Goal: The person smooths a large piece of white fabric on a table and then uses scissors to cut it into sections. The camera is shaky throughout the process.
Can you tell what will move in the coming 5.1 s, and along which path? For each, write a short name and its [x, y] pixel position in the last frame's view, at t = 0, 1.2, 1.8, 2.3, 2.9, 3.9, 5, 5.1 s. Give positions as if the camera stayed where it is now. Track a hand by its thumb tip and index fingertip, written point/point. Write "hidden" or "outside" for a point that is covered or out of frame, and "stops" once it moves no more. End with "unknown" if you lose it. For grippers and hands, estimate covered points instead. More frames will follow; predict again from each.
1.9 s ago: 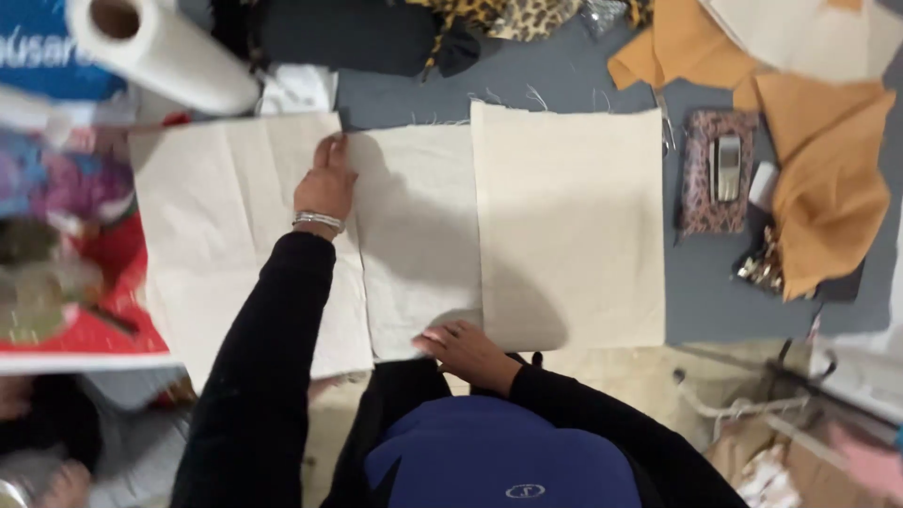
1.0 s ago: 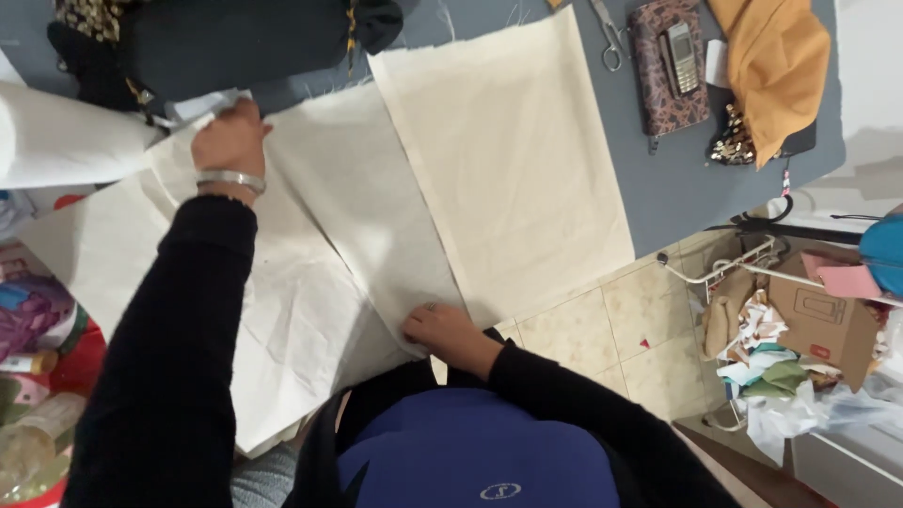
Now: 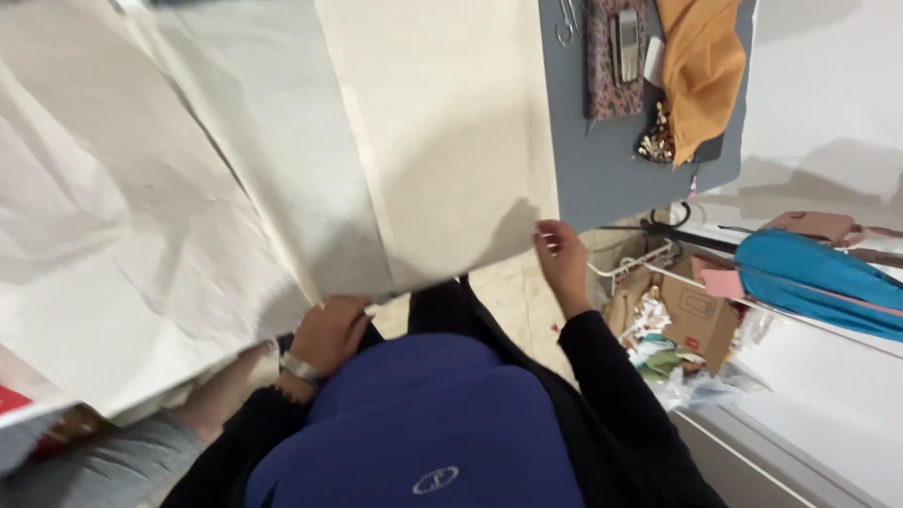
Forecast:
large off-white fabric: [332, 148] [337, 188] [335, 194] [338, 196] [315, 165] stops
left hand: [368, 315]/[369, 295] [398, 293]/[388, 292] [405, 291]/[391, 290] [382, 298]/[381, 299] [463, 248]/[448, 220] [452, 139]/[429, 93] [383, 40]/outside [433, 75]/[415, 29]
right hand: [532, 236]/[537, 224] [554, 252]/[554, 249] [557, 252]/[559, 243] [564, 206]/[578, 183] [482, 250]/[475, 216] [467, 137]/[478, 76] [496, 8]/outside [471, 58]/[481, 8]

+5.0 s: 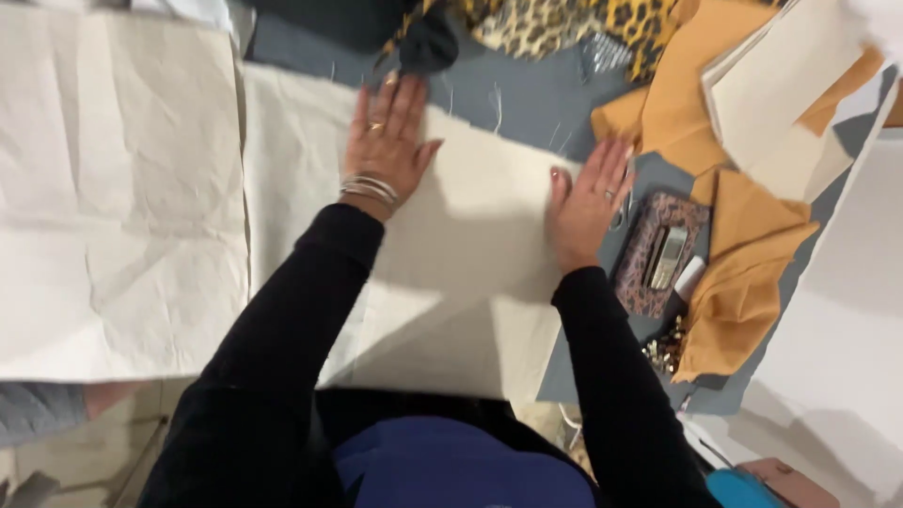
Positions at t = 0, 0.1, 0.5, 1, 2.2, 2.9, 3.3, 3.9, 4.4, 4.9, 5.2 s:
beige rectangular fabric template: [113, 198] [113, 198] [113, 198] [113, 198] [113, 198] [113, 198] [125, 193] [121, 255] [411, 293] [472, 290] [464, 269]
left hand: [440, 151]/[431, 93] [472, 200]/[473, 156] [429, 366]/[415, 320] [351, 409]/[346, 381] outside outside outside outside outside outside [356, 370]/[336, 336]
right hand: [556, 172]/[599, 142] [514, 203]/[542, 166] [479, 329]/[506, 285] [511, 406]/[513, 380] [268, 371]/[274, 336] [171, 321]/[236, 263] [200, 267]/[256, 244] [234, 326]/[244, 283] [464, 366]/[475, 352] [544, 332]/[551, 345] [550, 318]/[559, 311]

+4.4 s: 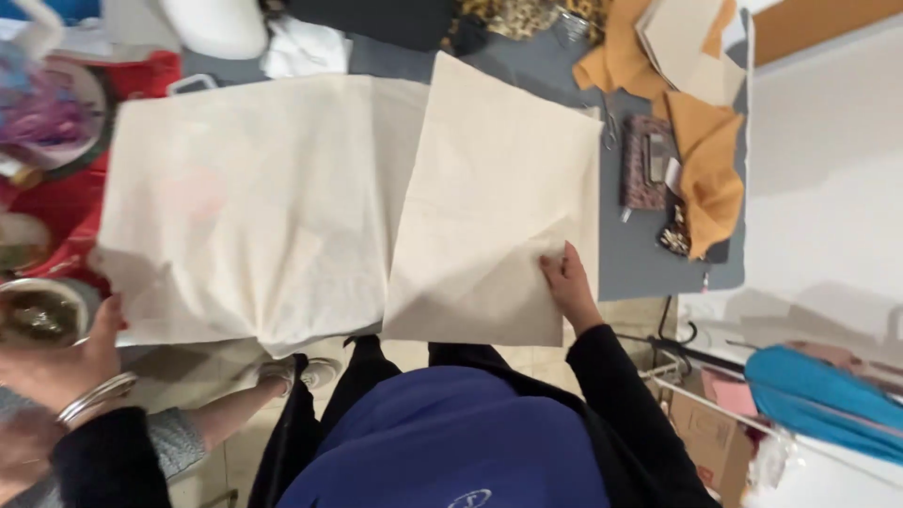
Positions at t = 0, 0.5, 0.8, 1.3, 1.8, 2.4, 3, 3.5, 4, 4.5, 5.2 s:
beige rectangular fabric template: [487, 212] [521, 218] [507, 213] [502, 209] [510, 209] stops
left hand: [109, 298]/outside [223, 313]/[147, 320] [461, 288]/[439, 265] [455, 242]/[446, 233] [449, 225]/[439, 227] [454, 219]/[441, 224] stops
right hand: [543, 255]/[546, 246] [584, 232]/[593, 243] [583, 228]/[585, 227] [588, 270]/[589, 269] [587, 269]/[592, 271] stops

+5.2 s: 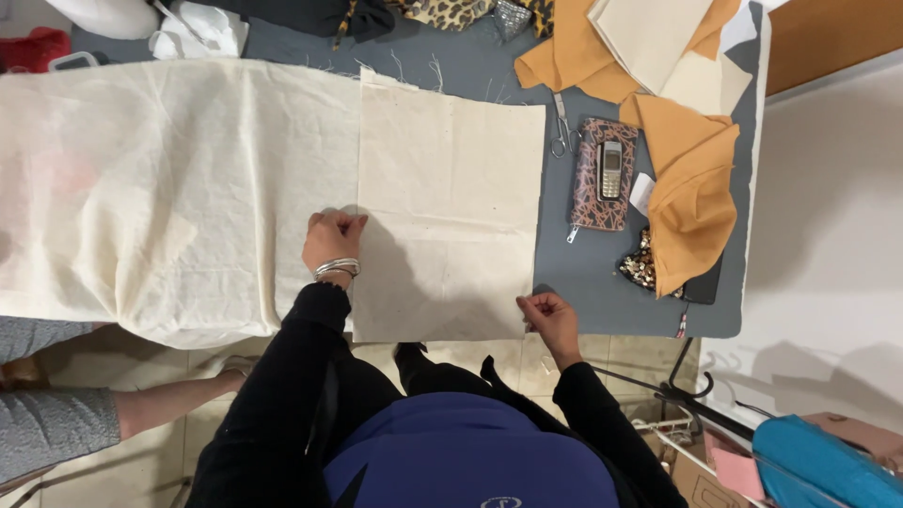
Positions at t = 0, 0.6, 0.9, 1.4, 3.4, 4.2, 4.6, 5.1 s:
beige rectangular fabric template: [447, 219] [434, 208] [426, 210] [421, 228] [421, 228] [421, 228] [421, 228] [396, 188]
large off-white fabric: [247, 198] [247, 198] [247, 198] [247, 198] [247, 198] [247, 198] [247, 198] [272, 238]
metal scissors: [562, 127] [562, 127] [562, 127] [562, 127] hidden [479, 390] [480, 450] [545, 404]
left hand: [365, 221]/[350, 228] [486, 254]/[484, 212] [486, 257]/[481, 212] [477, 261]/[470, 208] [500, 258]/[475, 202] [428, 321]/[456, 288] [427, 320]/[453, 288] [535, 303]/[546, 272]
right hand: [518, 300]/[526, 304] [518, 297]/[527, 301] [520, 297]/[528, 302] [463, 200]/[482, 155] unknown

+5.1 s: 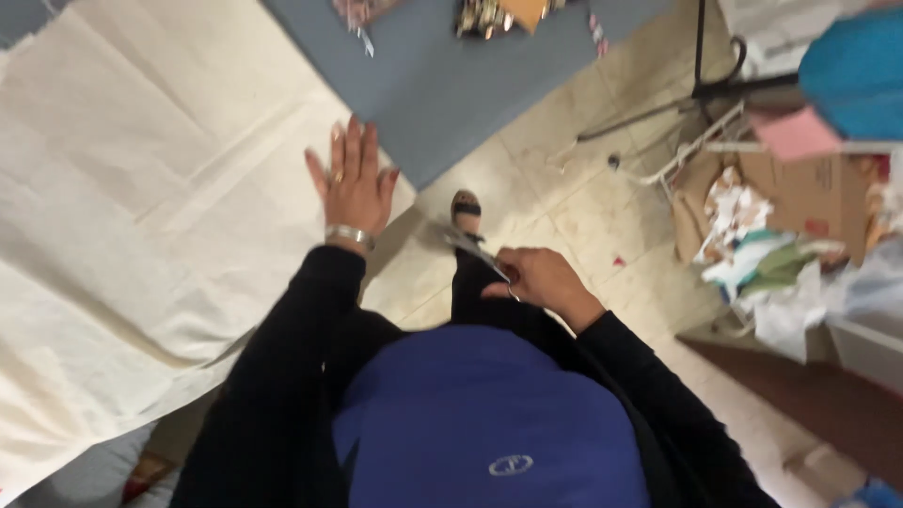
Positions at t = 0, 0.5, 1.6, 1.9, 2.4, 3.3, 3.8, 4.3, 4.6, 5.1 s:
beige rectangular fabric template: [190, 155] [225, 163] [255, 171] [261, 179] [240, 167] stops
large off-white fabric: [92, 317] [138, 297] [131, 320] [160, 342] [324, 251] [362, 277] stops
metal scissors: [483, 255] [485, 198] [488, 191] [478, 179] [475, 169] [464, 146] [452, 150] [453, 154] [452, 151] [455, 143]
left hand: [396, 165]/[375, 124] [398, 146]/[366, 108] [391, 191]/[370, 151] [404, 201]/[378, 162] [431, 193]/[418, 201] [425, 213]/[435, 213] stops
right hand: [484, 292]/[503, 272] [512, 233]/[527, 203] [519, 221]/[518, 187] [514, 201]/[511, 168] [525, 183]/[519, 151] [508, 155]/[498, 135] [496, 157]/[489, 137] [498, 163]/[492, 137] [498, 160]/[492, 132] [500, 151]/[494, 124]

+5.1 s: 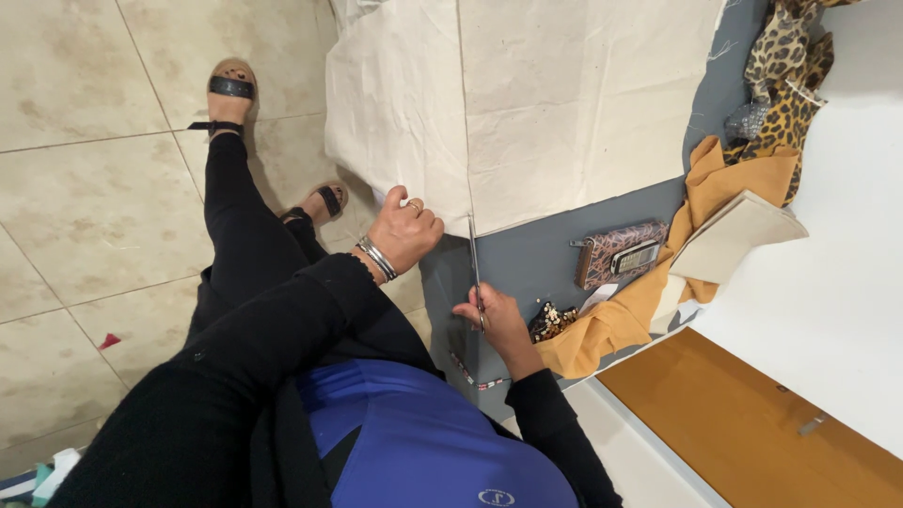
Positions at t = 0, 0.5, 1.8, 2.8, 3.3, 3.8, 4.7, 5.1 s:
large off-white fabric: [399, 102] [399, 99] [399, 93] [398, 86] [394, 74] [401, 46] [409, 17] [407, 14]
metal scissors: [476, 271] [475, 254] [475, 241] [474, 227] [472, 206] [471, 209] [468, 187] [468, 171]
right hand: [452, 307]/[472, 306] [453, 291]/[472, 291] [450, 275]/[473, 277] [447, 263]/[470, 268] [444, 245]/[466, 252] [444, 243]/[466, 251] [443, 222]/[467, 231] [439, 208]/[466, 217]

